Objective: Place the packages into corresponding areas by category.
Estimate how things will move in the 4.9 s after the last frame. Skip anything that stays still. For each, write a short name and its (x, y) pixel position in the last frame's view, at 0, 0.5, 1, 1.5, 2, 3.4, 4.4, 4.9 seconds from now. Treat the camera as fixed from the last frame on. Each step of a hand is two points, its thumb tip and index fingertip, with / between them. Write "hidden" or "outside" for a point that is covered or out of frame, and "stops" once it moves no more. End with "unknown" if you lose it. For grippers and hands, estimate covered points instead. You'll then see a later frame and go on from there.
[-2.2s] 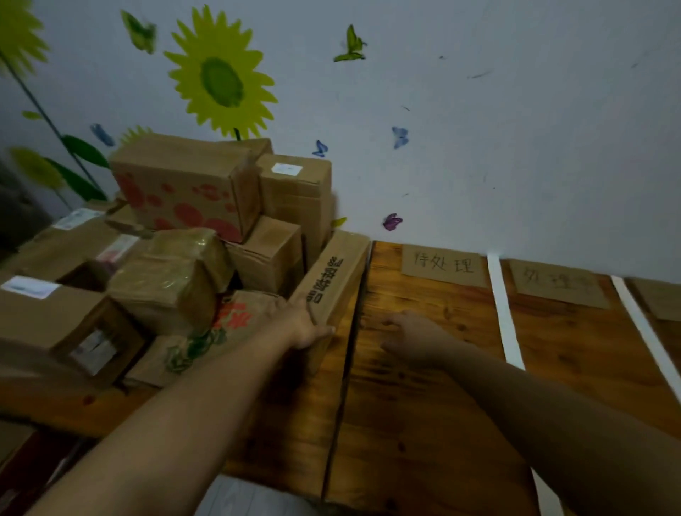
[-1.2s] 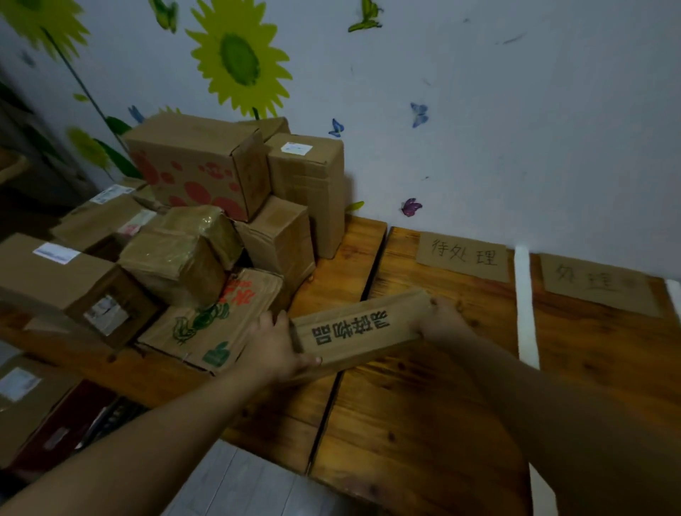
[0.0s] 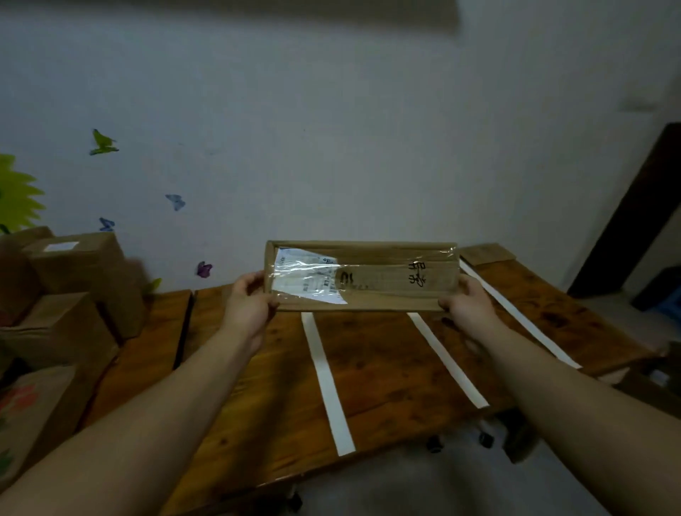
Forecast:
long narrow cardboard box with black characters: (362, 277) (476, 271) (526, 269) (547, 255) (542, 260) hidden hidden hidden
cardboard box with red dots: (15, 282) (15, 282) (15, 282) (15, 282) (15, 282) (15, 282) (15, 282) outside
left hand: (274, 300)/(268, 270) (399, 274)/(389, 254) (465, 260)/(454, 252) (505, 254)/(495, 244) (510, 264)/(502, 259) (329, 304)/(293, 295) outside outside
right hand: (442, 302)/(447, 274) (542, 286)/(551, 269) (579, 275)/(588, 272) (583, 256)/(587, 251) (565, 261)/(568, 257) (382, 266)/(370, 249) outside/(21, 270) outside

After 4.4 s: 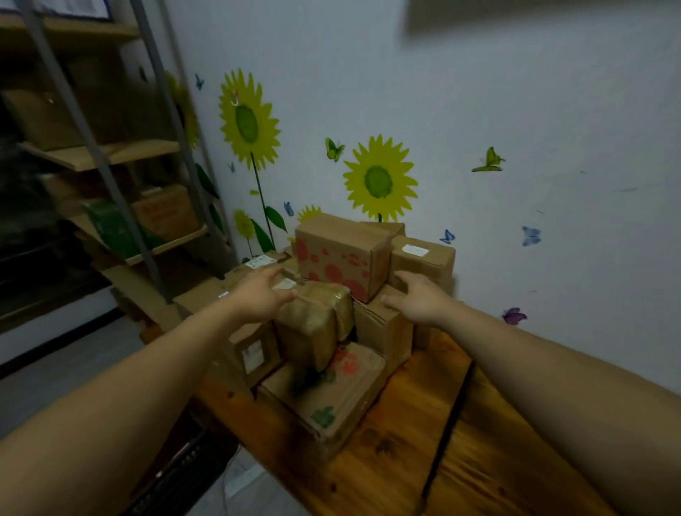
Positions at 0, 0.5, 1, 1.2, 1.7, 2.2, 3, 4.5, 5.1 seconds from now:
cardboard box with red dots: (343, 254) (337, 254) (317, 240) (291, 216) (304, 234) outside hidden hidden hidden
left hand: (297, 288)/(281, 262) (290, 233)/(278, 219) (277, 203)/(294, 222) (256, 227)/(258, 224) (270, 252)/(272, 226) (561, 411)/(569, 365) unknown
right hand: (376, 295)/(393, 270) (358, 226)/(378, 244) (336, 245)/(365, 222) (318, 228)/(335, 222) (346, 266)/(375, 241) outside unknown

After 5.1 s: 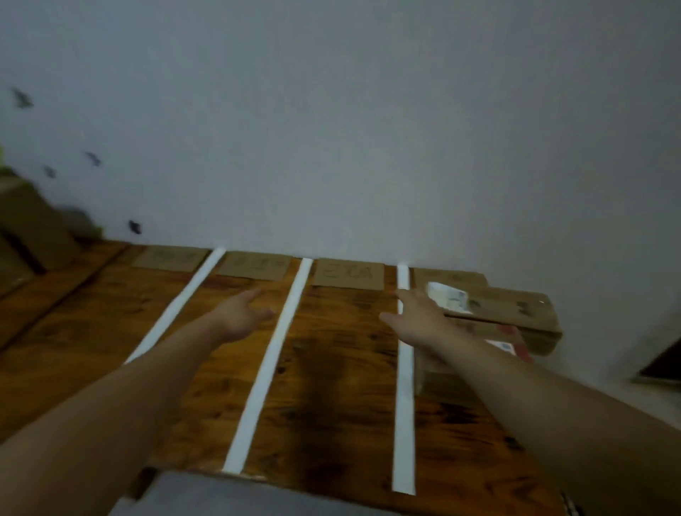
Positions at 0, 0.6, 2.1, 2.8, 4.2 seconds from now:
small brown box with white label: outside outside outside outside (180, 319)
left hand: (275, 307)/(261, 285) outside outside outside (120, 319)/(140, 297)
right hand: (376, 310)/(393, 288) (8, 326)/(53, 291) outside outside (138, 322)/(164, 303)

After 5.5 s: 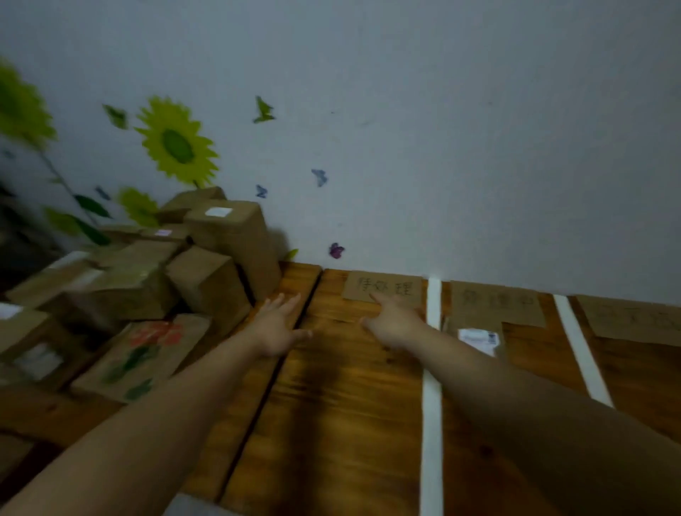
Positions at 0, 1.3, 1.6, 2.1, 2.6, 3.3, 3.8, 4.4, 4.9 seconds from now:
cardboard box with shipping label and red-blue sticker: (30, 349) (44, 349) (1, 348) outside (200, 427) outside outside outside outside
left hand: (314, 329)/(297, 289) outside outside outside (112, 408)/(122, 354) outside/(668, 483) outside outside outside
right hand: (357, 317)/(369, 289) (12, 332)/(64, 317) outside/(16, 322) outside/(17, 296) outside/(262, 483) outside unknown

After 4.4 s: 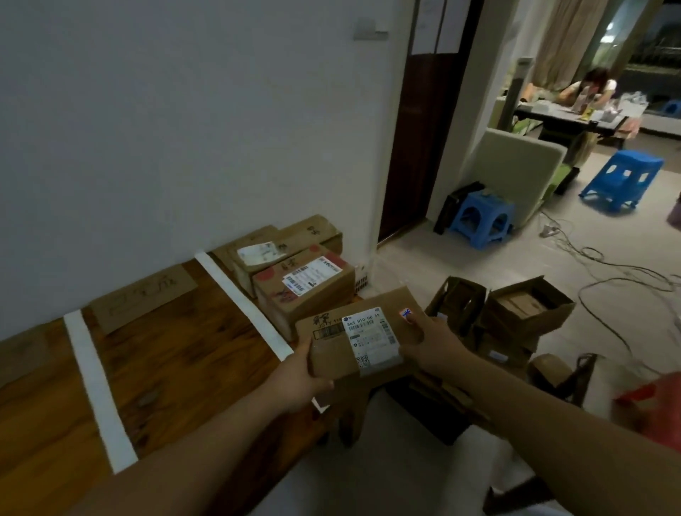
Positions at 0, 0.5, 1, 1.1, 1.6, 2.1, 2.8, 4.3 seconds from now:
cardboard box with shipping label and red-blue sticker: (362, 343) (351, 322) stops
left hand: (334, 383)/(318, 325) (336, 352)/(306, 318) (289, 349)/(247, 339) (250, 373)/(205, 364) unknown
right hand: (398, 346)/(406, 307) (380, 321)/(376, 289) (338, 300)/(322, 273) (313, 312)/(292, 281) outside unknown

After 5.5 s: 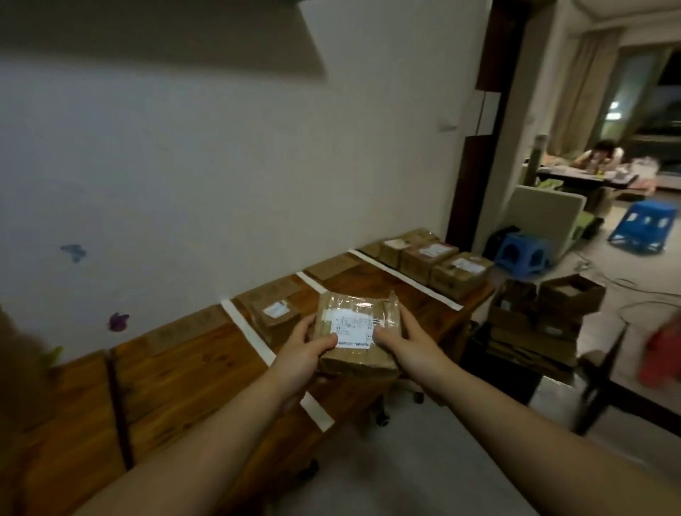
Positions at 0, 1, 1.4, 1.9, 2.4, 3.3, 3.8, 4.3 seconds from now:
small brown box with white label: (276, 317) (276, 317) (280, 306) (288, 292) (279, 293) hidden hidden hidden
small box wrapped in glossy tape: (359, 334) (329, 279) (318, 278) (315, 271) (301, 279) hidden hidden hidden
left hand: (338, 335)/(322, 308) (312, 275)/(312, 281) (297, 307)/(281, 294) (287, 311)/(267, 302) (41, 438)/outside outside outside outside
right hand: (370, 324)/(383, 295) (334, 297)/(324, 275) (321, 298)/(313, 290) (300, 299)/(294, 291) (130, 369)/(120, 352) outside outside outside

